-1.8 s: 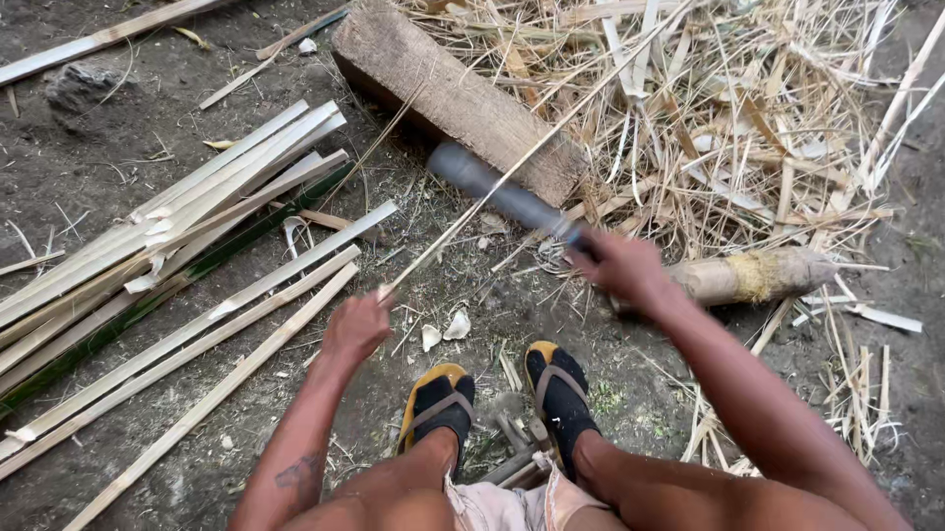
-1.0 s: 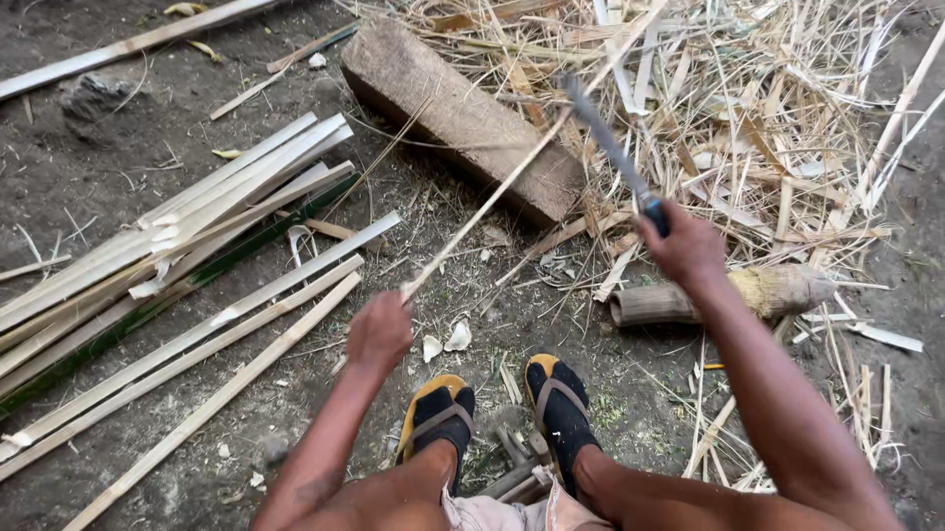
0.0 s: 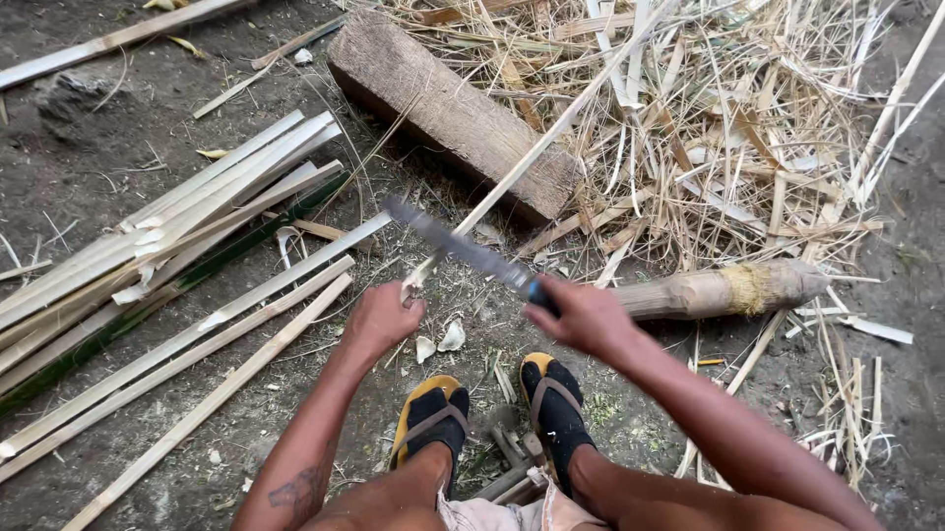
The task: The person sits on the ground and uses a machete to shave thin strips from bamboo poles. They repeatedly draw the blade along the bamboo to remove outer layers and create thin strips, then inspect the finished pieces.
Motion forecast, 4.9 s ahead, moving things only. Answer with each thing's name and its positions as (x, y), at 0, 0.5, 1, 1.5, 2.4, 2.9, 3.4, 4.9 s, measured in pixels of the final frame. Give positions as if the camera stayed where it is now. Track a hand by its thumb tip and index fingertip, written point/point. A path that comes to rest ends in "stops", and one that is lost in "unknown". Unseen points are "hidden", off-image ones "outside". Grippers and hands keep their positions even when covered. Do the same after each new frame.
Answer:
machete: (472, 254) (451, 269) (448, 267) (560, 168) (547, 157) (561, 153) (590, 137) (531, 191)
thin shaved bamboo strip: (532, 156) (516, 171) (521, 173) (492, 195) (546, 148) (443, 233) (435, 232) (446, 244)
left hand: (409, 307)/(403, 315) (372, 314)/(364, 332) (398, 277)/(393, 295) (374, 292)/(368, 302) (486, 219)/(475, 234) (369, 291)/(364, 311) (335, 306)/(337, 322) (398, 279)/(393, 299)
right hand: (538, 302)/(548, 285) (543, 291)/(548, 273) (526, 298)/(538, 282) (572, 245)/(586, 231) (571, 233)/(587, 226) (583, 226)/(597, 222) (608, 215)/(623, 213) (557, 268)/(571, 244)

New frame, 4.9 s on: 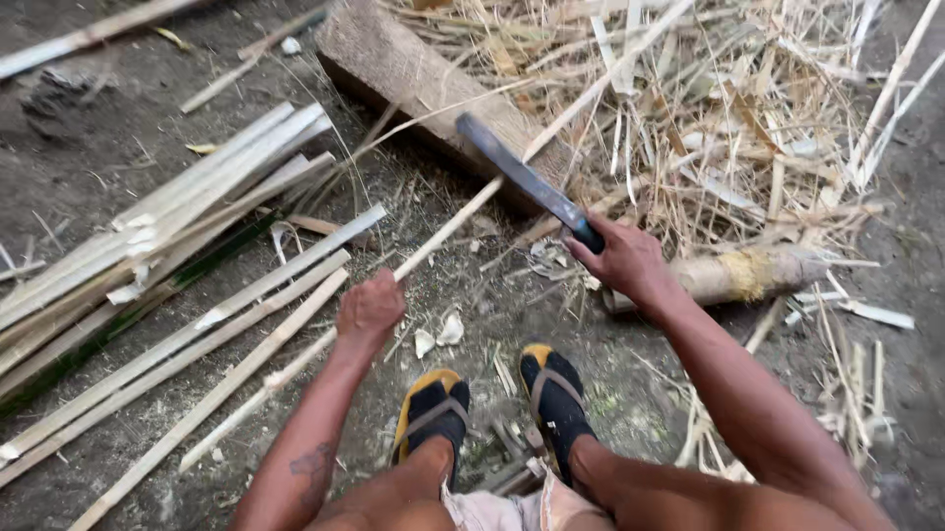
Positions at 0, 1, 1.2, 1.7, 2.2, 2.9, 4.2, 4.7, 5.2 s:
machete: (527, 180) (584, 135) (457, 242) (535, 169) (590, 138) (531, 191) (497, 217) (536, 201) (481, 238)
thin shaved bamboo strip: (443, 236) (421, 245) (459, 222) (430, 244) (406, 261) (426, 268) (398, 283) (417, 268) (387, 290)
left hand: (395, 272)/(390, 292) (338, 323)/(334, 338) (402, 283)/(399, 296) (382, 297)/(376, 316) (331, 328)/(323, 345) (434, 262)/(436, 273) (405, 283)/(397, 304) (464, 242)/(450, 256) (406, 284)/(394, 309)
right hand: (555, 258)/(568, 234) (609, 209)/(624, 195) (525, 286)/(532, 264) (572, 243)/(582, 221) (605, 220)/(622, 203) (574, 260)/(588, 242) (554, 283)/(564, 269) (566, 279)/(580, 261) (546, 292)/(551, 266)

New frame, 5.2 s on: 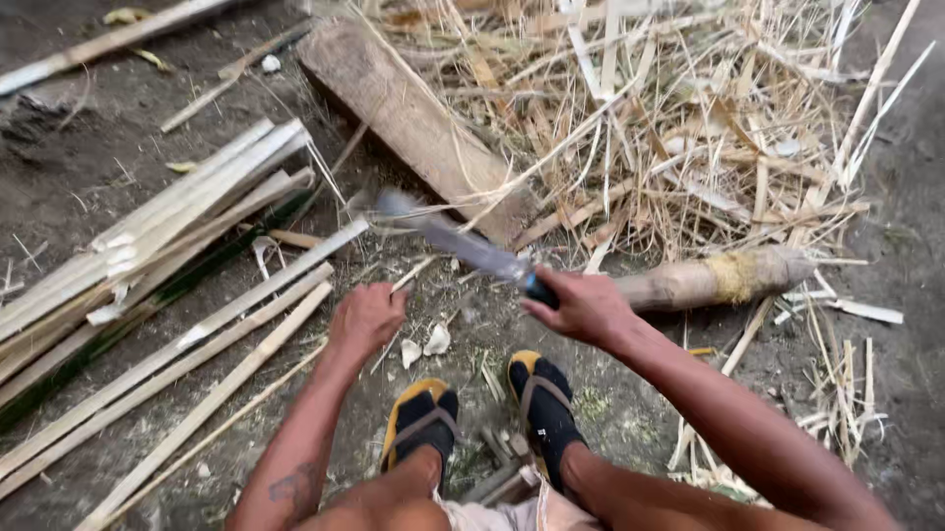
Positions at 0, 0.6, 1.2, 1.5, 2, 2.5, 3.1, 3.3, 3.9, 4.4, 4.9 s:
machete: (468, 248) (460, 271) (488, 250) (631, 128) (461, 255) (460, 255) (495, 205) (498, 209) (642, 124) (485, 225) (634, 122)
thin shaved bamboo strip: (376, 302) (371, 308) (349, 321) (360, 311) (402, 288) (399, 293) (366, 305) (347, 315) (315, 339) (366, 315) (344, 325)
left hand: (396, 295)/(384, 320) (380, 300)/(381, 316) (344, 325)/(342, 339) (368, 312)/(357, 323) (411, 286)/(412, 297) (413, 285)/(413, 297) (373, 299)/(367, 327) (349, 311)/(348, 340) (311, 338)/(306, 369) (387, 297)/(379, 318) (321, 356)/(312, 362)
right hand: (534, 300)/(540, 273) (533, 313)/(543, 285) (561, 291)/(568, 272) (637, 223)/(656, 208) (522, 314)/(533, 287) (532, 299)/(545, 279) (535, 275)/(548, 255) (564, 258)/(576, 242) (633, 201)/(650, 209) (532, 296)/(546, 276) (633, 199)/(648, 204)

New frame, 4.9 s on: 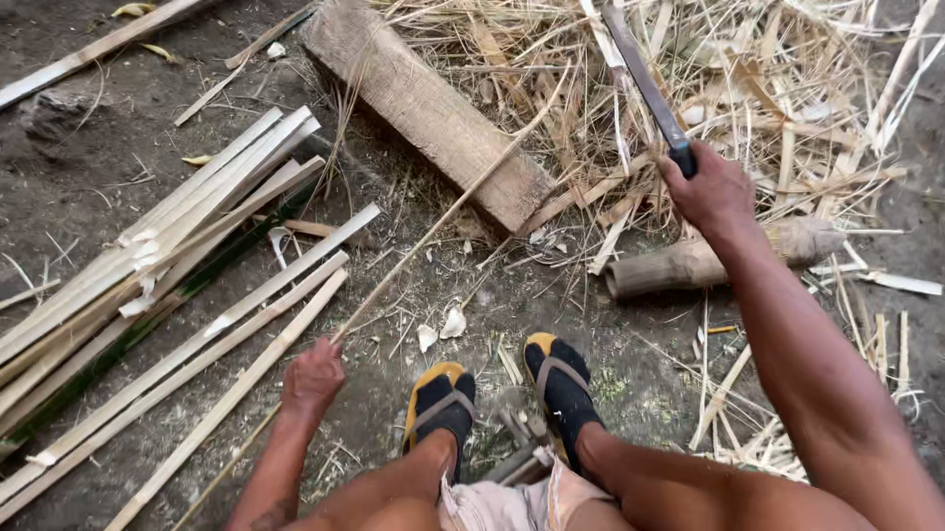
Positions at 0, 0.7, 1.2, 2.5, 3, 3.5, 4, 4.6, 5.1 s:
machete: (650, 91) (627, 150) (557, 119) (439, 199) (455, 212) (445, 232) (371, 243) (486, 188) (514, 195)
thin shaved bamboo strip: (362, 310) (346, 262) (251, 23) (123, 312) (114, 305) (153, 322) (156, 335) (133, 293) (151, 239)
left hand: (341, 341)/(332, 347) (344, 286)/(340, 301) outside (62, 299)/(164, 280) (33, 281)/(155, 267) (65, 320)/(180, 324) (77, 323)/(177, 319) outside/(115, 292) (37, 267)/(135, 226)
right hand: (650, 173)/(666, 178) (650, 214)/(650, 222) (565, 201)/(570, 197) (465, 290)/(479, 291) (463, 276)/(479, 277) (478, 306)/(488, 307) (456, 314)/(467, 305) (493, 261)/(504, 267) (521, 256)/(538, 263)

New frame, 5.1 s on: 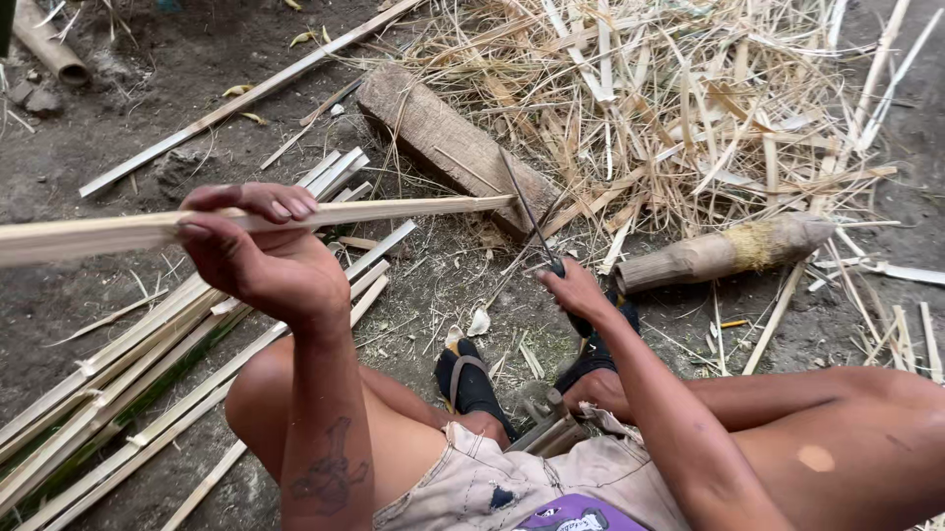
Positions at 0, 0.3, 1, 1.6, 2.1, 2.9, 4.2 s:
machete: (532, 218) (422, 275) (520, 209) (440, 266) (514, 233) (506, 210) (509, 232)
thin shaved bamboo strip: (258, 220) (281, 306) (239, 268) (278, 290) (249, 244) (270, 228) (247, 227)
left hand: (195, 231)/(248, 214) (267, 272)/(311, 285) (183, 240)/(243, 268) (290, 247)/(296, 277) (217, 211)/(247, 249) (281, 206)/(330, 221) (207, 218)/(265, 235)
right hand: (541, 272)/(559, 279) (486, 347)/(498, 337) (532, 272)/(548, 272) (504, 344)/(511, 329) (527, 285)/(535, 288) (524, 280)/(533, 285) (516, 282)/(521, 287)

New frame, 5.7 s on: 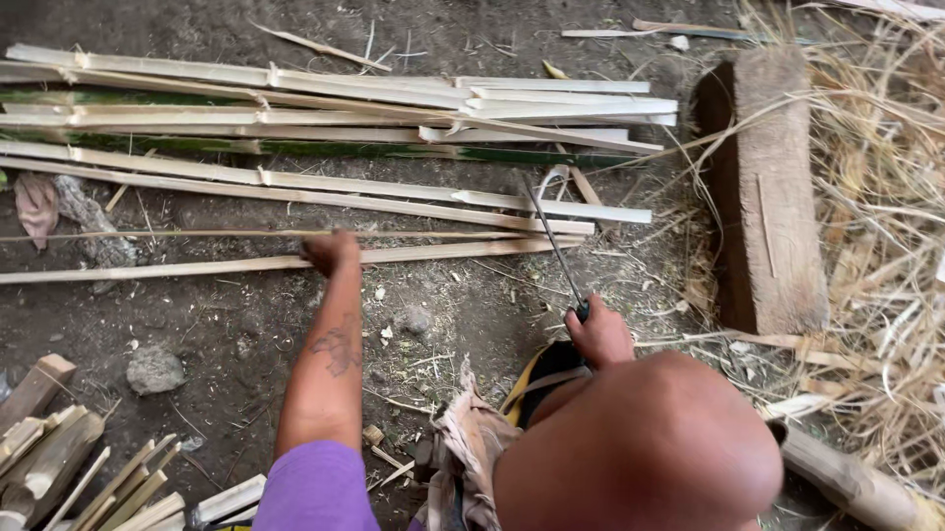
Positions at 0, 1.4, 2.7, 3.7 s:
machete: (557, 251) hidden (751, 301) (707, 279)
thin shaved bamboo strip: (303, 233) (332, 191) stops
pale bamboo slat with nodes: (332, 184) (578, 167) (681, 236) (742, 262)
left hand: (335, 223)/(325, 224) (790, 148)/(797, 94) (662, 256)/(685, 212) (573, 278)/(564, 279)
right hand: (569, 313)/(585, 306) (762, 221)/(788, 217) (708, 372)/(728, 381) (706, 362)/(719, 373)

